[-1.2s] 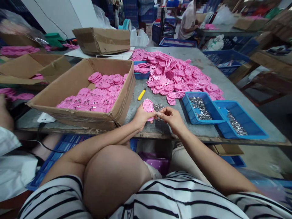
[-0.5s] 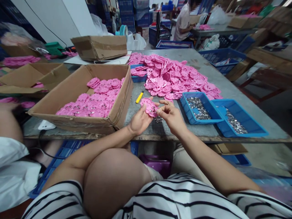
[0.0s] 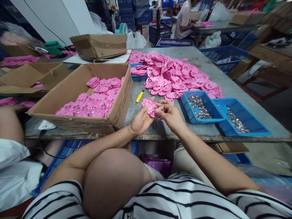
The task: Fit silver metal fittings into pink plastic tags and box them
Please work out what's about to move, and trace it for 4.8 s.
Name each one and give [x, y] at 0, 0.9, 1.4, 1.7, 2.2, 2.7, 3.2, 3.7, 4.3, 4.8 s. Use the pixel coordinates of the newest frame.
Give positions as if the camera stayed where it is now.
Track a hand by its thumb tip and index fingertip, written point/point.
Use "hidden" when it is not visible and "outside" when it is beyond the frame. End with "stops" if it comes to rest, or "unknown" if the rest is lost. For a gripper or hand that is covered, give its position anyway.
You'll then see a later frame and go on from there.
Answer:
pink plastic tag: [150, 107] [151, 109] [153, 110] [153, 111] [153, 112] [151, 113] [151, 114] [147, 111] [150, 111] [152, 113]
silver metal fitting: hidden hidden hidden hidden [189, 103] [158, 114] [157, 117] [154, 115] [157, 109] [156, 113]
left hand: [148, 104]/[154, 95] [158, 115]/[155, 99] [159, 117]/[156, 106] [158, 116]/[157, 107] [160, 115]/[157, 108] [160, 116]/[156, 111] [160, 118]/[156, 112] [159, 115]/[150, 108] [152, 107]/[152, 104] [153, 106]/[157, 100]

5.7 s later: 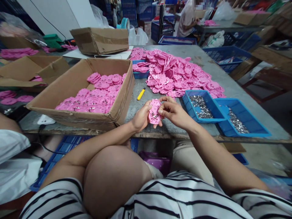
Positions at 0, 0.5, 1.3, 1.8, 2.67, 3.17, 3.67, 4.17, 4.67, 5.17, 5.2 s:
pink plastic tag: [155, 111] [155, 112] [154, 112] [155, 109] [108, 68] [125, 74] hidden hidden hidden hidden hidden
pink plastic tag: hidden hidden hidden hidden hidden hidden hidden hidden [169, 91] [171, 105] [171, 105]
left hand: [157, 104]/[161, 100] [158, 105]/[161, 102] [160, 116]/[159, 105] [159, 115]/[157, 105] [110, 63]/[108, 65] [127, 72]/[125, 74] [126, 64]/[123, 63] [155, 84]/[158, 81] [168, 94]/[170, 97] [163, 115]/[172, 116] [162, 115]/[172, 116]
right hand: [157, 111]/[160, 115] [157, 112]/[160, 116] [160, 109]/[160, 115] [174, 103]/[173, 105] [170, 110]/[170, 113] [169, 110]/[169, 113] [169, 110]/[169, 115] [169, 111]/[169, 115] [171, 108]/[170, 113] [177, 103]/[174, 108] [174, 103]/[174, 108]

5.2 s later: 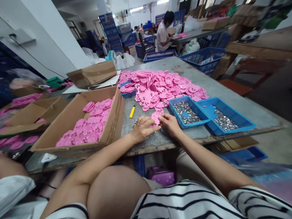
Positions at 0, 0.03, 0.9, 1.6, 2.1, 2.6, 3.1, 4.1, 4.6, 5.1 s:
pink plastic tag: [156, 118] [156, 118] [150, 126] [143, 121] [144, 121] [145, 121] [144, 121] [147, 124] stops
silver metal fitting: hidden hidden hidden hidden hidden hidden [158, 128] [152, 128] [152, 126] [155, 120]
left hand: [152, 128]/[160, 128] [151, 128]/[160, 127] [153, 124]/[153, 119] [146, 120]/[146, 117] [147, 120]/[147, 117] [147, 121]/[147, 118] [148, 120]/[147, 118] [155, 131]/[150, 122] [154, 125]/[148, 119] [150, 129]/[148, 115]
right hand: [159, 116]/[160, 120] [157, 117]/[160, 120] [152, 117]/[155, 118] [159, 127]/[159, 127] [159, 128]/[158, 128] [160, 126]/[159, 128] [158, 128]/[159, 129] [153, 128]/[153, 130] [149, 125]/[155, 128] [154, 121]/[159, 125]

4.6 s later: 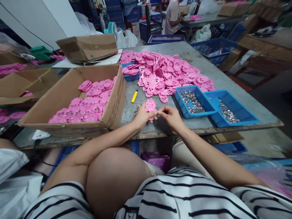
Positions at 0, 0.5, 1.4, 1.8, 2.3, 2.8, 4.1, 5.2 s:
silver metal fitting: [157, 112] [164, 105] [160, 108] [160, 109] [158, 108] hidden hidden hidden
silver metal fitting: hidden hidden hidden hidden hidden hidden [189, 100] [159, 116]
left hand: [159, 111]/[153, 105] [158, 114]/[156, 99] [163, 117]/[157, 102] [163, 117]/[156, 102] [162, 116]/[157, 101] [155, 113]/[154, 95] [158, 115]/[158, 103] [162, 117]/[157, 110]
right hand: [155, 111]/[160, 114] [163, 106]/[166, 111] [160, 108]/[163, 114] [159, 107]/[163, 114] [158, 107]/[162, 110] [178, 98]/[179, 100] [189, 101]/[189, 102] [160, 115]/[159, 119]

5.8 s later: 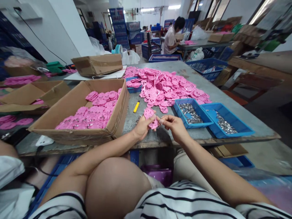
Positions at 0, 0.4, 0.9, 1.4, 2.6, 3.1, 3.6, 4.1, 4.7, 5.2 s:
left hand: [158, 116]/[157, 112] [149, 109]/[157, 108] [150, 109]/[156, 106] [151, 111]/[156, 105] [152, 111]/[159, 110] [151, 111]/[158, 110] [151, 112]/[158, 109] [151, 112]/[158, 109] [153, 111]/[158, 109] [160, 122]/[157, 115]
right hand: [157, 119]/[162, 124] [155, 119]/[159, 123] [155, 119]/[159, 124] [157, 118]/[160, 122] [186, 118]/[184, 118] [186, 117]/[185, 117] [188, 116]/[185, 115] [191, 109]/[190, 112] [205, 113]/[206, 117] [160, 117]/[166, 122]

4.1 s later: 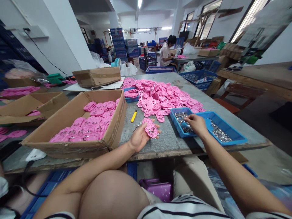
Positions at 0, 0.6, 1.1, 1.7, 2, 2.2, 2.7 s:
silver metal fitting: hidden hidden [158, 127] [152, 130] [154, 130] [155, 129] [153, 132]
left hand: [148, 121]/[155, 118] [149, 121]/[155, 118] [156, 132]/[154, 124] [157, 132]/[152, 125] [159, 132]/[152, 125] [152, 121]/[153, 123] [145, 117]/[156, 119]
right hand: [186, 118]/[185, 120] [200, 122]/[201, 125] [156, 126]/[163, 131] [151, 129]/[156, 131] [151, 129]/[157, 131] [153, 128]/[158, 132] [153, 130]/[155, 135]

